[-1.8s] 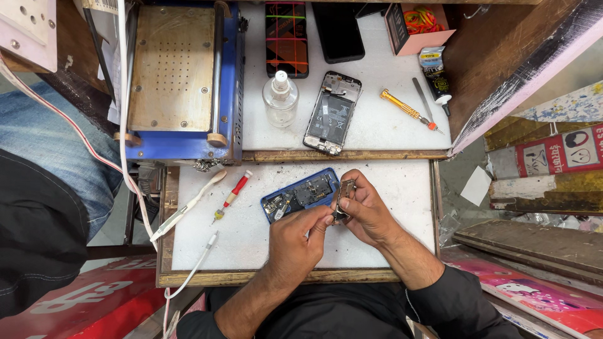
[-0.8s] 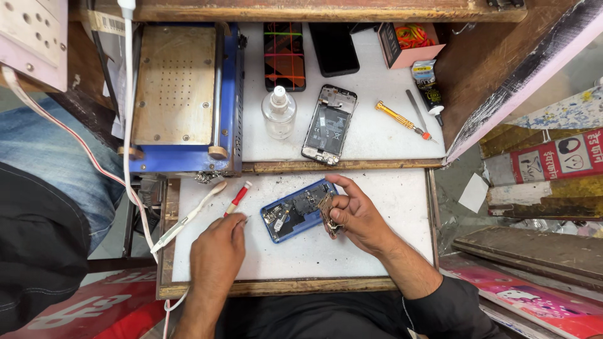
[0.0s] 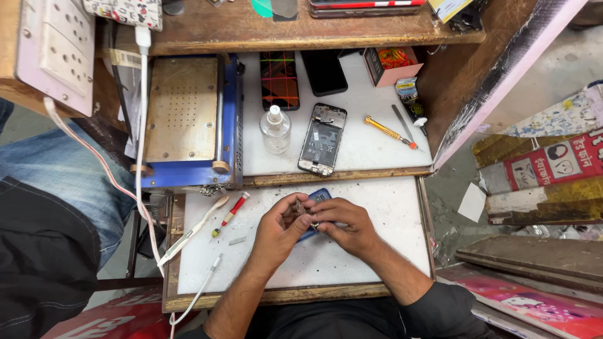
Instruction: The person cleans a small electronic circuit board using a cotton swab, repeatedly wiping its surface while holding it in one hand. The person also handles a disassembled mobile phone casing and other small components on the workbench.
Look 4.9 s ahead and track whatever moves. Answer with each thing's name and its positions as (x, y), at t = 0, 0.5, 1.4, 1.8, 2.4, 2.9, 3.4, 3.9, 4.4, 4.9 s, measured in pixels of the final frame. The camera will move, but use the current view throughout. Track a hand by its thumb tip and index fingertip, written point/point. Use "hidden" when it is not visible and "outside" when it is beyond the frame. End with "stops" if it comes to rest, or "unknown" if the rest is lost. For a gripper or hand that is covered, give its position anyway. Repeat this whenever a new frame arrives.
small circuit board: (303, 214) (313, 219) (310, 216) (316, 221) (325, 222) (309, 212) (313, 217) (276, 210) (286, 217) (292, 220)
left hand: (308, 216)/(308, 198) (315, 222)/(316, 201) (318, 224)/(313, 201) (319, 228)/(314, 203) (321, 229)/(319, 204) (307, 219)/(310, 205) (313, 221)/(317, 206) (273, 211)/(283, 200) (274, 217)/(289, 204) (275, 219)/(294, 206)
right hand: (317, 228)/(315, 218) (321, 223)/(325, 221) (322, 222)/(325, 224) (328, 219)/(332, 224) (337, 209)/(336, 211) (319, 225)/(323, 207) (330, 215)/(333, 215) (359, 194)/(360, 201) (349, 195)/(337, 193) (360, 186)/(349, 181)

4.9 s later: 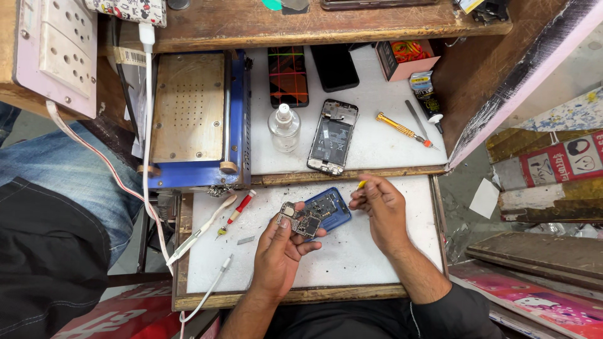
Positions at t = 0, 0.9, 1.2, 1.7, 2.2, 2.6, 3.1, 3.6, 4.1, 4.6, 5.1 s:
small circuit board: (300, 220) (298, 244) (302, 254) (343, 210) (368, 192) (370, 192) (372, 187) (373, 187) (373, 189) (378, 189) (372, 191)
white toothbrush: (202, 230) (202, 230) (202, 230) (202, 230) (210, 220) (231, 227) (218, 124) (222, 83) (317, 238) (346, 231) (354, 236)
left hand: (282, 220)/(302, 206) (282, 242)/(300, 228) (284, 249)/(303, 236) (347, 216)/(343, 192) (214, 232)/(206, 217) (232, 232)/(230, 213) (298, 125)/(306, 99) (283, 107)/(291, 107) (333, 236)/(332, 224) (347, 237)/(365, 206) (349, 241)/(364, 205)
right hand: (370, 185)/(358, 179) (407, 106)/(404, 100) outside (359, 173)/(316, 175) (391, 161)/(362, 157) (392, 161)/(363, 159) (393, 157)/(365, 155) (392, 157)/(366, 156) (389, 160)/(371, 147) (396, 168)/(382, 142) (387, 172)/(378, 148)

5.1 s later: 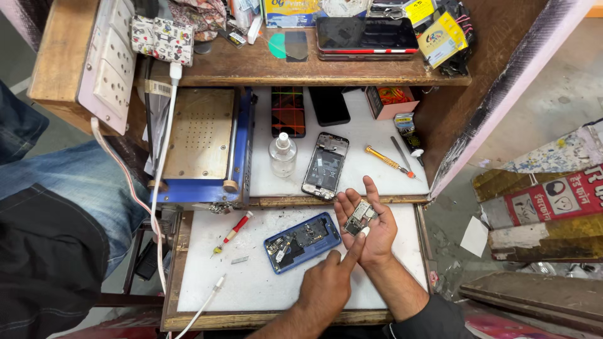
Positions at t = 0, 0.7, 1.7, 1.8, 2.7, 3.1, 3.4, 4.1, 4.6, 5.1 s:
small circuit board: (360, 218) (365, 216) (367, 216) (368, 217) (365, 218) (366, 219) (363, 218) (363, 231) (361, 225) (366, 223)
white toothbrush: (343, 261) (345, 255) (330, 241) (338, 252) (344, 253) (334, 245) (343, 251) (348, 264) (335, 254) (324, 247)
left hand: (338, 265)/(353, 231) (344, 259)/(362, 227) (334, 256)/(351, 225) (334, 257)/(353, 224) (342, 245)/(360, 221) (338, 250)/(354, 224) (336, 249)/(353, 224) (341, 266)/(359, 238) (337, 260)/(355, 232) (332, 264)/(334, 248)
right hand: (373, 200)/(366, 179) (380, 203)/(368, 182) (384, 200)/(374, 186) (382, 200)/(372, 184) (380, 200)/(371, 190) (379, 202)/(370, 196) (377, 200)/(367, 195) (376, 215)/(366, 214) (374, 209)/(365, 206) (379, 207)/(370, 203)

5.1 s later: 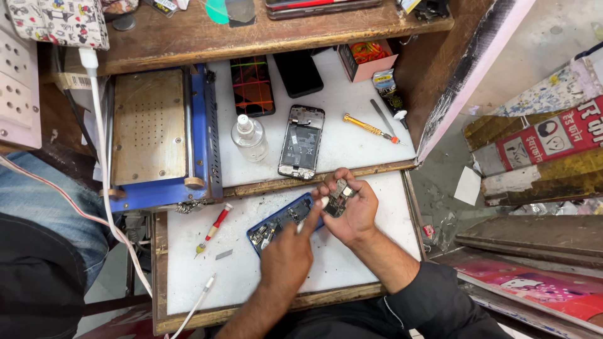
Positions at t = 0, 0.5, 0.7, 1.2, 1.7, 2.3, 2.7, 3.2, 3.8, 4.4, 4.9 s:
small circuit board: (338, 198) (335, 197) (330, 200) (327, 208) (325, 213) (333, 208) (332, 210) (337, 211) (334, 211) (333, 212) (318, 213)
white toothbrush: (301, 227) (305, 229) (316, 239) (300, 228) (292, 220) (312, 240) (317, 242) (318, 238) (310, 233) (298, 233) (314, 243)
left hand: (312, 242)/(313, 226) (312, 243)/(325, 211) (313, 240)/(329, 206) (311, 235)/(301, 216) (307, 215)/(303, 205) (319, 249)/(331, 218) (315, 251)/(324, 229) (319, 249)/(328, 217) (318, 248)/(334, 215) (310, 243)/(316, 210) (329, 240)/(320, 226)
right hand: (350, 178)/(339, 175) (344, 180)/(333, 179) (342, 182)/(330, 181) (338, 183)/(325, 180) (345, 177)/(308, 177) (350, 176)/(338, 192) (347, 181)/(337, 193) (352, 182)/(335, 187) (351, 180)/(330, 179) (348, 180)/(325, 177) (344, 178)/(315, 186)

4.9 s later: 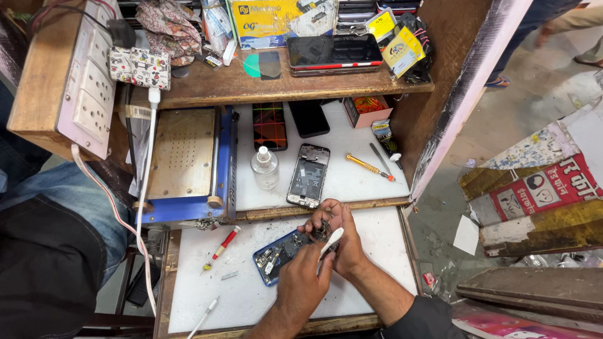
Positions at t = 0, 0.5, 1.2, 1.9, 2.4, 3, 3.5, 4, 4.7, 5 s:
small circuit board: (323, 233) (324, 233) (341, 230) (339, 230) (335, 234) (344, 234) (336, 236) (317, 237) (302, 240) (305, 246)
white toothbrush: (318, 261) (290, 240) (321, 256) (326, 270) (325, 253) (254, 271) (198, 261) (191, 272) stops
left hand: (332, 259)/(325, 246) (299, 230)/(305, 236) (327, 273)/(340, 240) (334, 274)/(346, 241) (329, 268)/(343, 232) (266, 272)/(266, 241) (204, 267)/(196, 247) (321, 257)/(317, 242) (292, 252)/(292, 241) (299, 255)/(295, 244)
right hand: (347, 203)/(322, 209) (350, 206)/(321, 201) (365, 203)/(345, 209) (368, 202)/(340, 207) (366, 205)/(336, 211) (374, 202)/(345, 201) (360, 203)/(333, 207) (333, 217)/(317, 206) (320, 229)/(296, 219) (312, 239)/(295, 232)

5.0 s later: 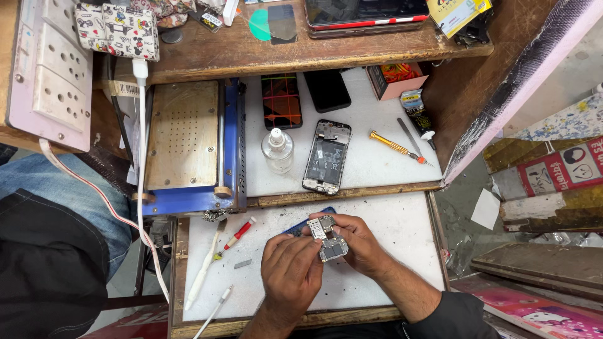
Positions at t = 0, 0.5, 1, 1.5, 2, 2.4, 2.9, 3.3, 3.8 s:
small circuit board: (327, 237) (318, 234) (325, 234) (325, 221) (319, 228) (321, 215) (331, 209) (332, 212) (326, 213)
small gray metal strip: (242, 264) (242, 264) (242, 264) (242, 264) (242, 264) (242, 264) (246, 262) (250, 260) (304, 230)
left hand: (321, 250)/(318, 239) (312, 246)/(314, 236) (320, 253)/(322, 241) (314, 248)/(310, 235) (314, 251)/(305, 223) (302, 242)/(292, 220) (248, 267)/(242, 262) (248, 264)/(247, 260) (302, 237)/(302, 230)
right hand: (334, 228)/(313, 218) (327, 241)/(309, 229) (336, 235)/(321, 232) (333, 220)/(320, 211) (324, 224)/(319, 213) (326, 211)/(325, 202) (328, 221)/(332, 187) (331, 228)/(334, 189) (328, 217)/(328, 204)

